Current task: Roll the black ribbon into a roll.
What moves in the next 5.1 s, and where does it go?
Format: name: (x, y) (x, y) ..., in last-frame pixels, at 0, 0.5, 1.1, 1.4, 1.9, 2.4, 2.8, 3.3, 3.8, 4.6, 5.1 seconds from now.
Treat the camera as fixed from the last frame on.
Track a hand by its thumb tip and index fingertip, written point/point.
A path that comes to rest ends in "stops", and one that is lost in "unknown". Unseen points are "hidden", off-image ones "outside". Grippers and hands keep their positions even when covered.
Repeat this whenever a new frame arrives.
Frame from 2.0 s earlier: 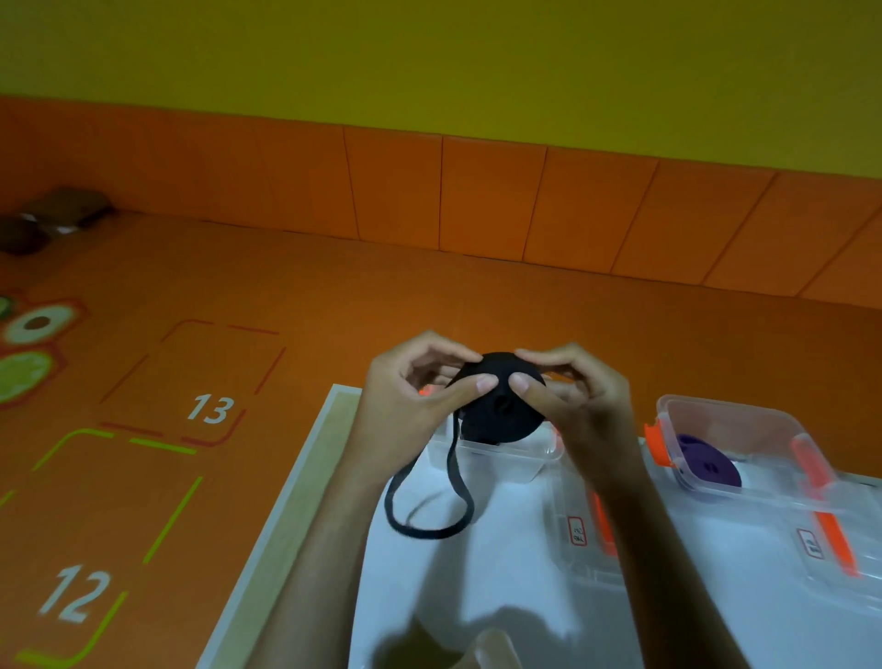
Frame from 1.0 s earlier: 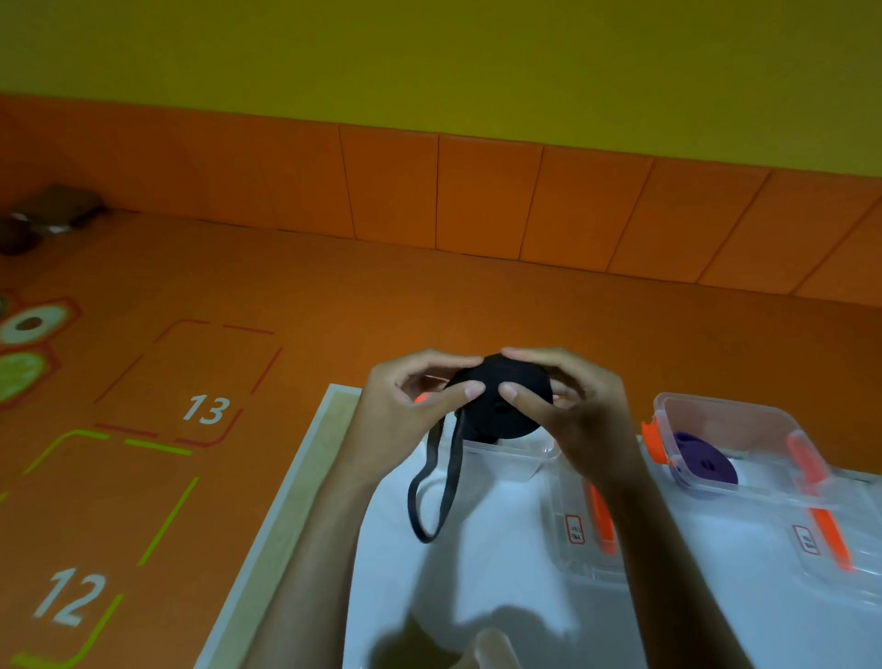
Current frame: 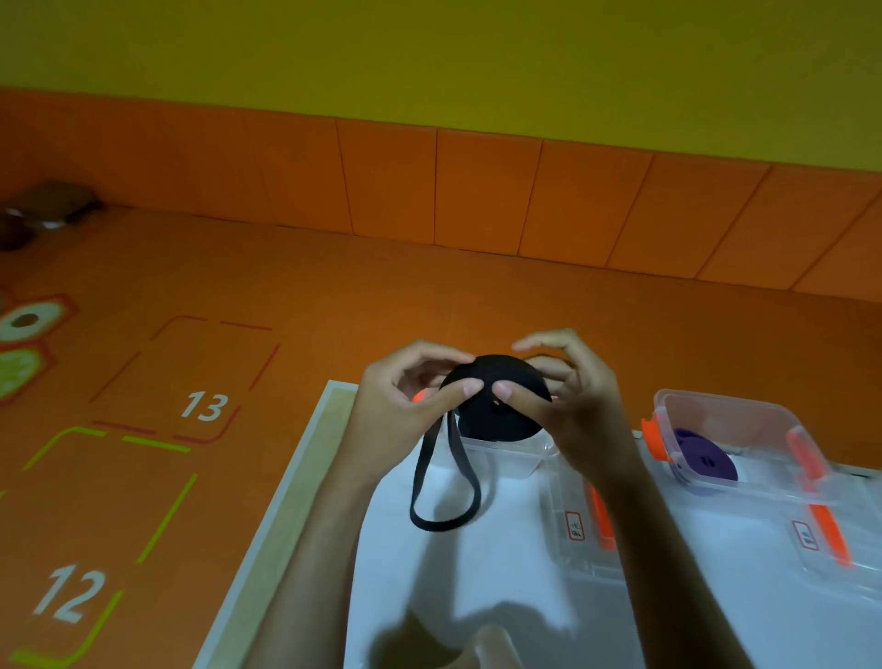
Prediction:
black ribbon roll: (498, 399) (496, 402) (505, 419) (510, 425) (516, 422) (501, 423) (507, 427) (505, 416) (505, 425) (501, 438) (528, 458)
left hand: (477, 381)/(472, 356) (475, 392)/(477, 357) (495, 408)/(494, 376) (497, 416)/(496, 375) (489, 421)/(486, 393) (483, 410)/(478, 379) (486, 410)/(484, 382) (484, 410)/(485, 371) (491, 409)/(488, 378) (485, 414)/(479, 388) (505, 430)/(500, 403)
right hand: (499, 382)/(518, 344) (511, 380)/(515, 353) (516, 406)/(532, 394) (516, 401)/(527, 390) (525, 405)/(531, 387) (514, 415)/(522, 404) (514, 409)/(526, 391) (527, 398)/(525, 379) (512, 406)/(525, 388) (501, 419)/(519, 401) (520, 428)/(513, 405)

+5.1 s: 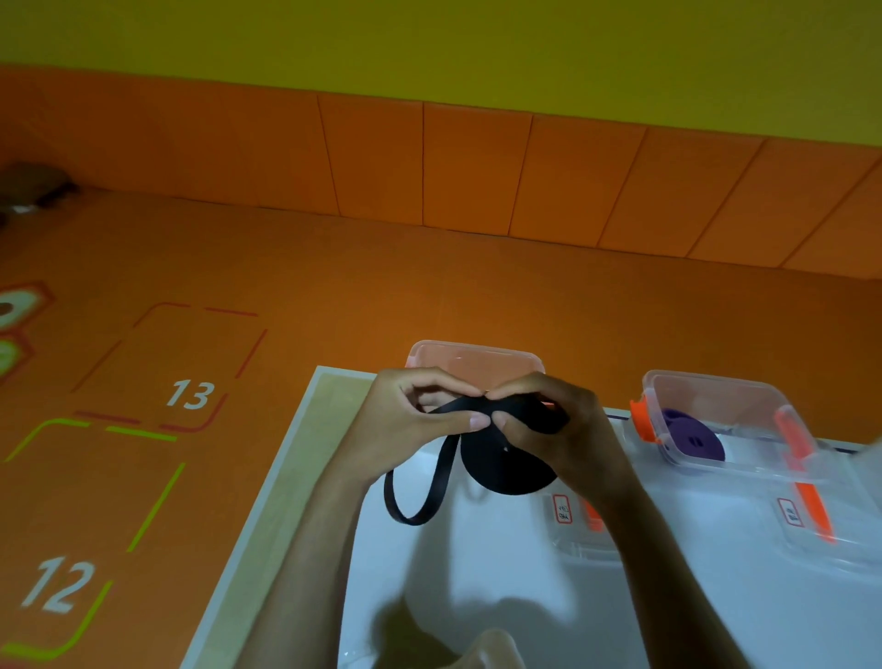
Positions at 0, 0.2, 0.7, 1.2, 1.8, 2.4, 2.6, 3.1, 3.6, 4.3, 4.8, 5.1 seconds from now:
black ribbon roll: (509, 447) (528, 437) (587, 452) (696, 538) outside outside outside (609, 509) (562, 432) (501, 432) (492, 443) (493, 450)
left hand: (484, 418)/(479, 390) (467, 410)/(459, 376) (476, 430)/(465, 425) (520, 506)/(534, 516) (707, 651)/(645, 531) (709, 657)/(709, 609) (691, 639)/(689, 596) (504, 490)/(481, 450) (434, 402)/(439, 386) (463, 402)/(470, 361) (470, 417)/(463, 399) (475, 420)/(466, 409)
right hand: (500, 416)/(493, 392) (526, 406)/(532, 386) (589, 423)/(602, 402) (675, 492)/(693, 474) (715, 639)/(731, 628) (761, 652)/(795, 640) (726, 626)/(757, 617) (608, 474)/(623, 466) (566, 405)/(578, 393) (499, 411)/(504, 391) (488, 409)/(486, 391) (489, 413)/(487, 395)

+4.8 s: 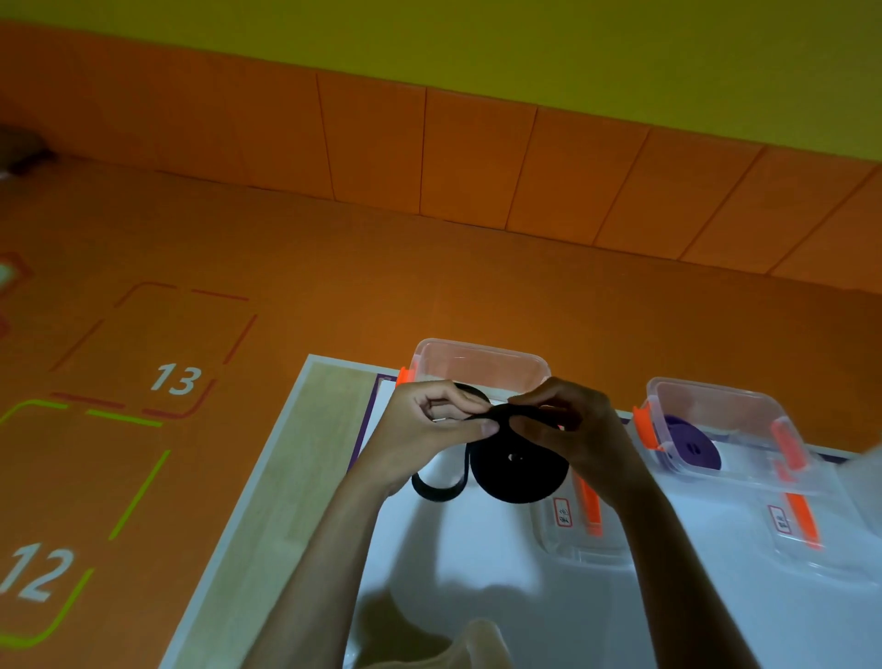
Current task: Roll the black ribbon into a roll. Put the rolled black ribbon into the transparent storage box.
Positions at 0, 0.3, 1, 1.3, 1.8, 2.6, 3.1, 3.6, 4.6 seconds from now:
black ribbon roll: (517, 457) (518, 464) (511, 452) (501, 455) (490, 436) (490, 402) (480, 398) (474, 418) (472, 407)
left hand: (494, 429)/(487, 410) (498, 432)/(488, 419) (485, 426)/(470, 412) (477, 422)/(463, 409) (463, 403)/(450, 383) (466, 367)/(453, 353) (464, 364)/(457, 359) (458, 380)/(452, 386) (460, 377)/(454, 379)
right hand: (512, 421)/(512, 403) (515, 426)/(514, 408) (516, 415)/(528, 405) (509, 418)/(513, 388) (505, 405)/(524, 396) (508, 380)/(518, 375) (497, 380)/(509, 375) (487, 401)/(494, 402) (527, 377)/(523, 370)

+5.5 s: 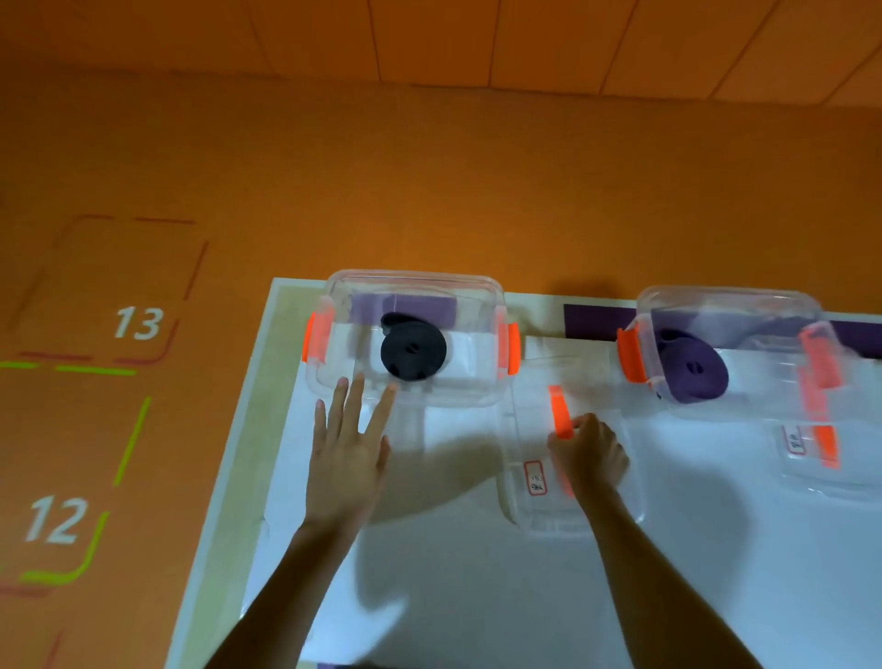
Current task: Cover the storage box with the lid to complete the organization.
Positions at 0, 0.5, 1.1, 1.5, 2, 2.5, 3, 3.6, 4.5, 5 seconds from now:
clear lid with orange handle: (565, 439) (586, 514) (473, 340) (413, 332) (414, 333) (414, 339) stops
clear lid with orange handle: (819, 414) (819, 414) (819, 414) (819, 414) (819, 414) (819, 414) (819, 414) (819, 414) (819, 414) (849, 465)
left hand: (377, 433)/(384, 385) (367, 452)/(384, 386) (337, 390)/(335, 367) (329, 328)/(317, 300) (327, 311)/(298, 308) (329, 318)/(319, 317) (340, 333)/(320, 303) (611, 416)/(629, 369) (674, 470)/(708, 400) (666, 466)/(711, 403)
right hand: (559, 435)/(572, 433) (566, 525)/(591, 514) (464, 360)/(466, 328) (405, 347)/(396, 321) (483, 318)/(508, 313) (494, 326)/(512, 330) (516, 354)/(535, 339) (753, 471)/(751, 450) (848, 439)/(861, 410) (835, 479)/(871, 480)

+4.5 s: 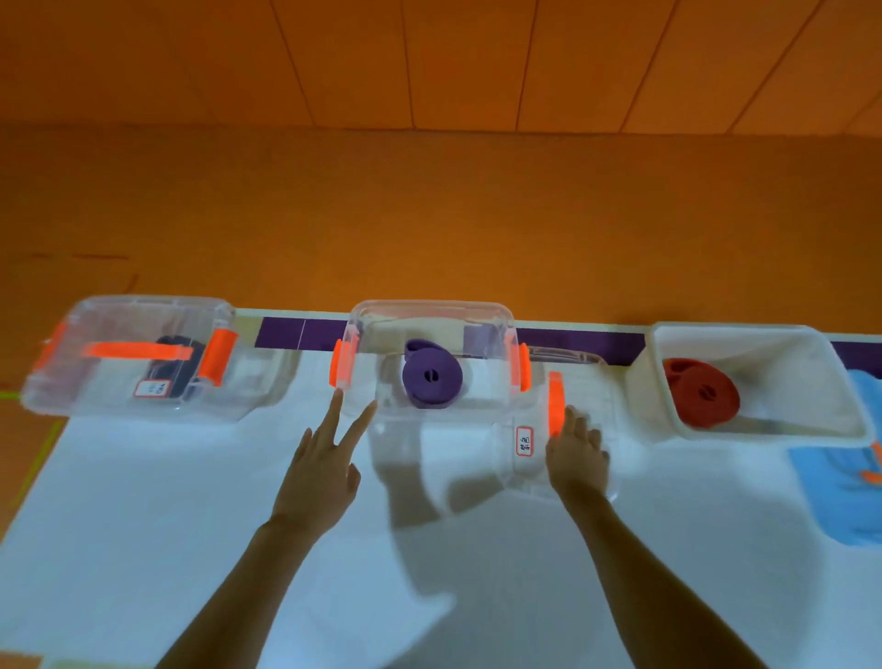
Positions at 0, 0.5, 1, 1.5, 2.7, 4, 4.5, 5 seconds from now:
clear lid with orange handle: (557, 418) (556, 463) (577, 524) (493, 379) (432, 358) stops
left hand: (350, 465)/(365, 398) (349, 462)/(364, 401) (348, 458)/(366, 402) (337, 414)/(344, 381) (357, 340)/(345, 343) (463, 445)/(467, 405) (636, 444)/(637, 407) (733, 427)/(686, 370)
right hand: (557, 438)/(577, 411) (532, 475)/(569, 476) (554, 534)/(584, 548) (496, 403)/(510, 373) (490, 336)/(492, 355) (593, 458)/(613, 440) (756, 482)/(763, 467) (868, 473)/outside

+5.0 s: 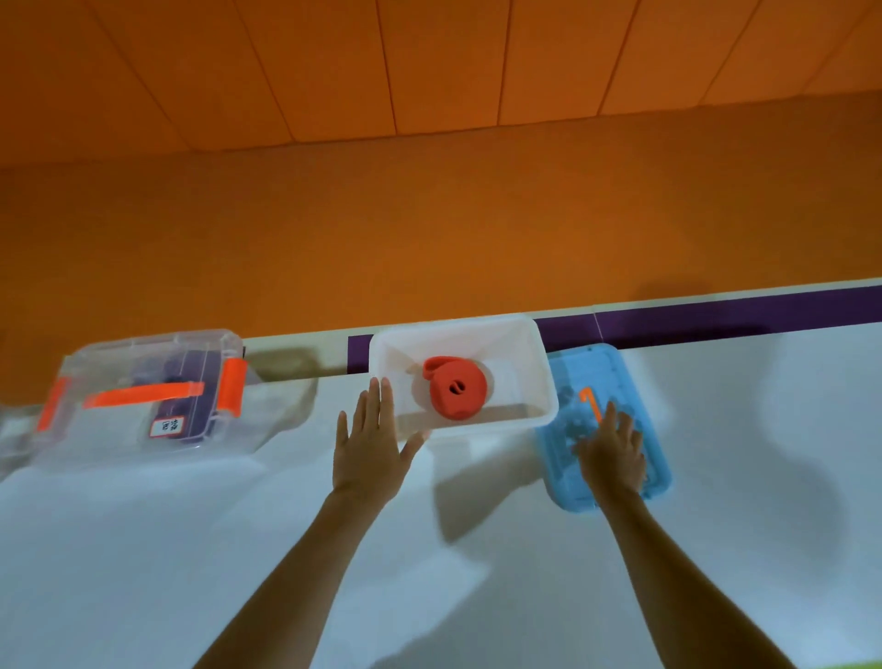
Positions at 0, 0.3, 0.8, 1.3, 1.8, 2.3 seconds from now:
blue lid with orange handle: (599, 425) (608, 426) (592, 349) (463, 373) stops
left hand: (419, 425)/(379, 376) (422, 428)/(370, 377) (425, 421)/(374, 366) (396, 368)/(369, 348) (380, 379)/(369, 343) (389, 366)/(371, 341)
right hand: (584, 443)/(611, 412) (619, 429)/(619, 444) (625, 353)/(619, 363) (493, 380)/(488, 372) (522, 363)/(542, 333) (523, 361)/(547, 332)

